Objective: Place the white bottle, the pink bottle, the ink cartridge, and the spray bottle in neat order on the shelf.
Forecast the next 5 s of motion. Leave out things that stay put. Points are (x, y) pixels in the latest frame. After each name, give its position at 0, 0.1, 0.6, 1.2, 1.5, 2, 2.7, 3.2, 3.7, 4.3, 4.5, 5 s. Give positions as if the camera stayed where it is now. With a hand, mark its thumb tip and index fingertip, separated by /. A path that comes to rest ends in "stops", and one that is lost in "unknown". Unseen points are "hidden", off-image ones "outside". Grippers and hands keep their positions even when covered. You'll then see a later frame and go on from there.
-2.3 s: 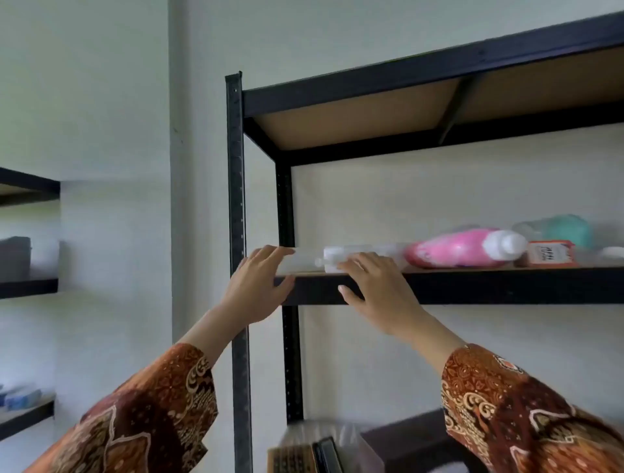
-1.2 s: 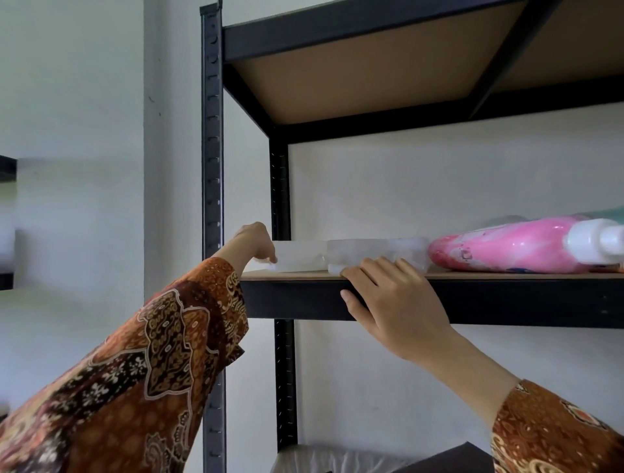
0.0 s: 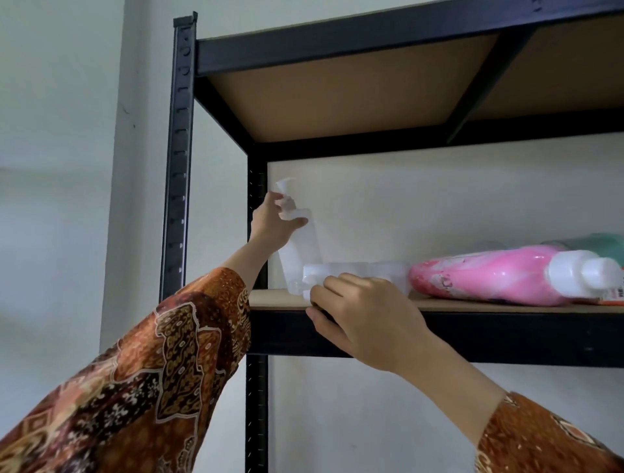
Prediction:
white pump bottle: (300, 249) (298, 248) (298, 247) (323, 250) stops
white pump bottle: (334, 271) (334, 271) (334, 271) (334, 271) (334, 271) (343, 252) (342, 247) (341, 249) (348, 255) stops
white pump bottle: (390, 274) (390, 274) (390, 274) (390, 274) (390, 274) (390, 274) (390, 274) (390, 274) (390, 274) (396, 283) (397, 282) (390, 251)
left hand: (307, 216)/(281, 197) (303, 217)/(278, 203) (294, 218)/(297, 206) (287, 240)/(290, 197) (313, 296)/(318, 257) (334, 218)/(332, 222) (358, 205)/(332, 200) (334, 207)/(333, 186) (362, 278)/(385, 253) (387, 292)/(399, 274) (394, 293)/(406, 277) (382, 205)/(380, 214)
right hand: (314, 301)/(328, 308) (314, 302)/(328, 310) (313, 303)/(326, 310) (346, 303)/(353, 309) (401, 286)/(409, 302) (407, 287)/(421, 306) (408, 284)/(428, 306) (408, 284)/(429, 308) (428, 289)/(443, 308) (440, 289)/(452, 308) (440, 289)/(452, 308) (440, 292)/(441, 304)

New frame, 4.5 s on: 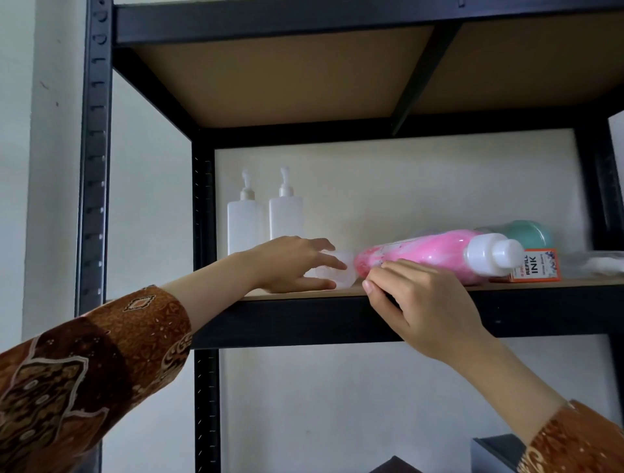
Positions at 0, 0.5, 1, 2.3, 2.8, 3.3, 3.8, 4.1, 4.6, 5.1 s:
white pump bottle: (337, 270) (331, 239) stops
pink SoSoft detergent bottle: (436, 255) (436, 255) (436, 255) (436, 255) (436, 255) (436, 255) (416, 259) (413, 259) (414, 225) (380, 221)
left hand: (336, 281)/(349, 265) (324, 195)/(324, 203) (353, 191)/(323, 163) (334, 208)/(334, 161) (298, 211)/(299, 192) (305, 225)/(302, 199) (377, 300)/(356, 305) (376, 299)/(353, 309) (406, 278)/(377, 303) (403, 272)/(382, 298)
right hand: (372, 275)/(385, 293) (372, 278)/(376, 289) (372, 276)/(382, 292) (373, 277)/(384, 293) (372, 278)/(385, 296) (371, 275)/(386, 293) (426, 267)/(461, 219) (425, 263)/(462, 229) (400, 174)/(439, 132) (360, 190)/(368, 139)

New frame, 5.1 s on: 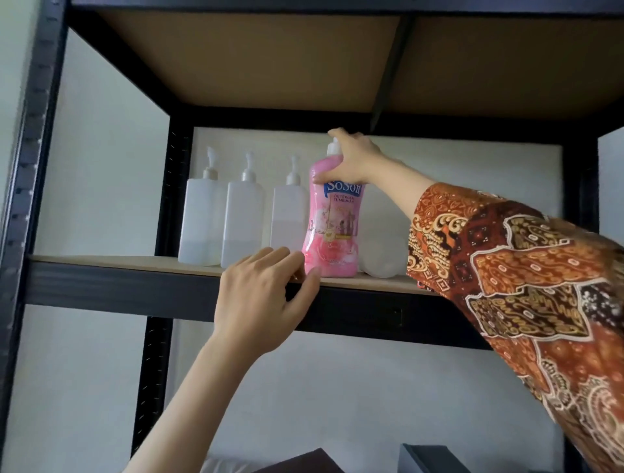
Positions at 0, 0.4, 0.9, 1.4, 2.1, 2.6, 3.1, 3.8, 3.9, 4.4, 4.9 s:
clear jar with teal lid: (453, 248) (453, 248) (453, 248) (453, 248) (453, 248) (453, 248) (473, 254) (476, 250) (474, 253) stops
orange and white refill ink box: (453, 275) (453, 275) (453, 275) (453, 275) (453, 275) (453, 275) (453, 275) (453, 275) (453, 275) (453, 275) (444, 263)
left hand: (312, 263)/(289, 286) (313, 264)/(290, 287) (367, 267)/(348, 285) (362, 265)/(341, 285) (363, 263)/(340, 286) (362, 264)/(341, 286) (404, 261)/(378, 287) (443, 269)/(426, 294) (445, 267)/(428, 295) stops
right hand: (312, 181)/(331, 131) (319, 195)/(327, 153) (385, 262)/(375, 219) (369, 270)/(374, 229) (365, 230)/(387, 211) (380, 245)/(392, 224) (470, 247)/(484, 223) (454, 236)/(450, 214) (452, 239)/(447, 223) (444, 228)/(435, 225) (434, 263)/(406, 243)

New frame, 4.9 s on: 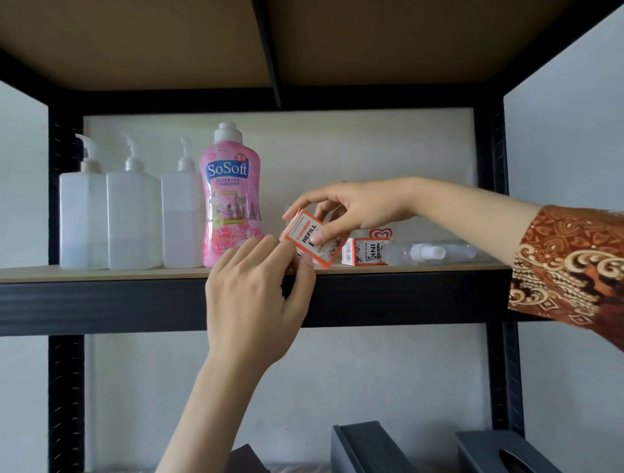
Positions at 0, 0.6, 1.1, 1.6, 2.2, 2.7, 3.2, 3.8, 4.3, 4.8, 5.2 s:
orange and white refill ink box: (366, 252) (366, 252) (366, 241) (353, 239) stops
small clear spray bottle: (411, 254) (411, 254) (411, 254) (411, 254) (411, 254) (411, 254) (403, 239) (393, 231) (408, 230) (424, 228) (424, 228)
small clear spray bottle: hidden hidden hidden hidden hidden (447, 252) (447, 252) (447, 252) (447, 252) (447, 252) (442, 239)
left hand: (299, 246)/(284, 277) (298, 244)/(283, 276) (298, 244)/(282, 276) (297, 245)/(281, 277) (298, 244)/(285, 277) (298, 245)/(287, 273) (421, 263)/(405, 279) (422, 263)/(409, 275) stops
right hand: (311, 239)/(286, 221) (346, 221)/(349, 205) (358, 243)/(357, 228) (337, 217)/(327, 210) (298, 239)/(289, 217) (373, 220)/(380, 219) (422, 215)/(430, 207) (392, 201)/(381, 191) (382, 196)/(398, 194) (443, 250)/(453, 236) (444, 219)/(450, 216)

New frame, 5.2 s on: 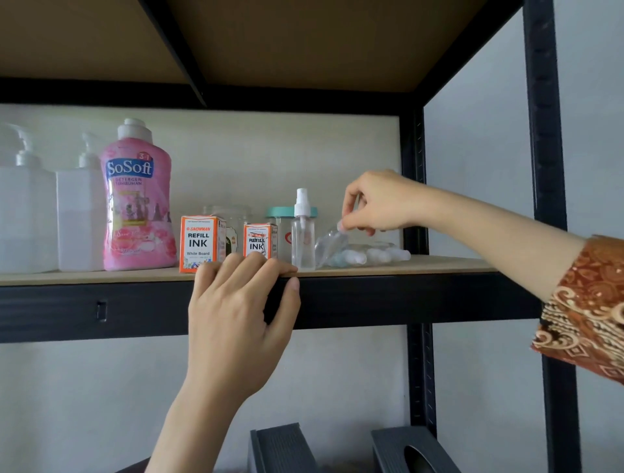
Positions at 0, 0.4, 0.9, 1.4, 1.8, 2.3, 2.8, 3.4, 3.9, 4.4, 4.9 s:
small clear spray bottle: (330, 245) (322, 235) (317, 231) stops
small clear spray bottle: (346, 258) (346, 258) (346, 258) (337, 236) (328, 234) stops
small clear spray bottle: (375, 256) (375, 256) (375, 256) (375, 256) (375, 256) (375, 256) (354, 249) (349, 232) (355, 233) stops
right hand: (337, 224)/(344, 222) (307, 190)/(322, 204) (329, 260)/(341, 249) (345, 203)/(345, 205) (323, 205)/(325, 194) (326, 221)/(334, 213) (364, 249)/(372, 240) (345, 194)/(353, 195) (342, 195)/(350, 192) (349, 214)/(353, 203) (369, 224)/(381, 213)

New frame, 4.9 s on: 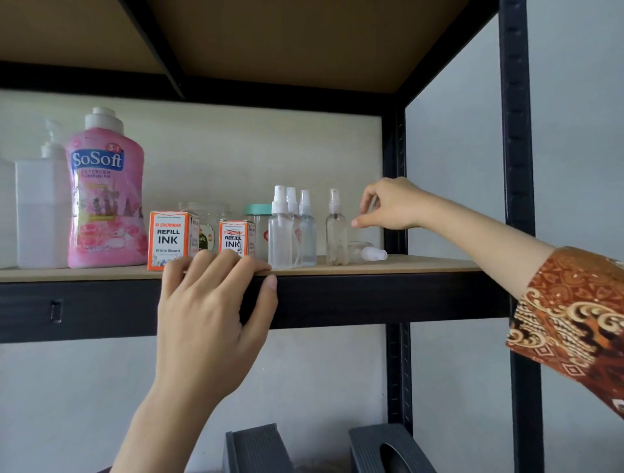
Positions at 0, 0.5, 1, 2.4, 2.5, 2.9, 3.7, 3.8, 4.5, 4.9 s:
small clear spray bottle: (366, 253) (359, 236) (349, 226) stops
small clear spray bottle: hidden (366, 251) (366, 251) (366, 251) (364, 245) (369, 234) (369, 232) (370, 232) (388, 239) (388, 239)
left hand: (261, 269)/(257, 277) (330, 270)/(317, 281) (330, 271)/(319, 281) (332, 272)/(320, 279) (333, 273)/(321, 276) (333, 273)/(322, 276) (332, 273)/(321, 276) (331, 273)/(321, 276) (331, 281)/(325, 257) (349, 469)/(345, 429)
right hand: (349, 224)/(361, 213) (367, 218)/(373, 219) (347, 194)/(345, 194) (370, 253)/(370, 236) (374, 238)/(376, 228) (362, 196)/(374, 203) (363, 200)/(367, 201) (364, 200)/(368, 201) (376, 221)/(375, 204) outside/(386, 430)

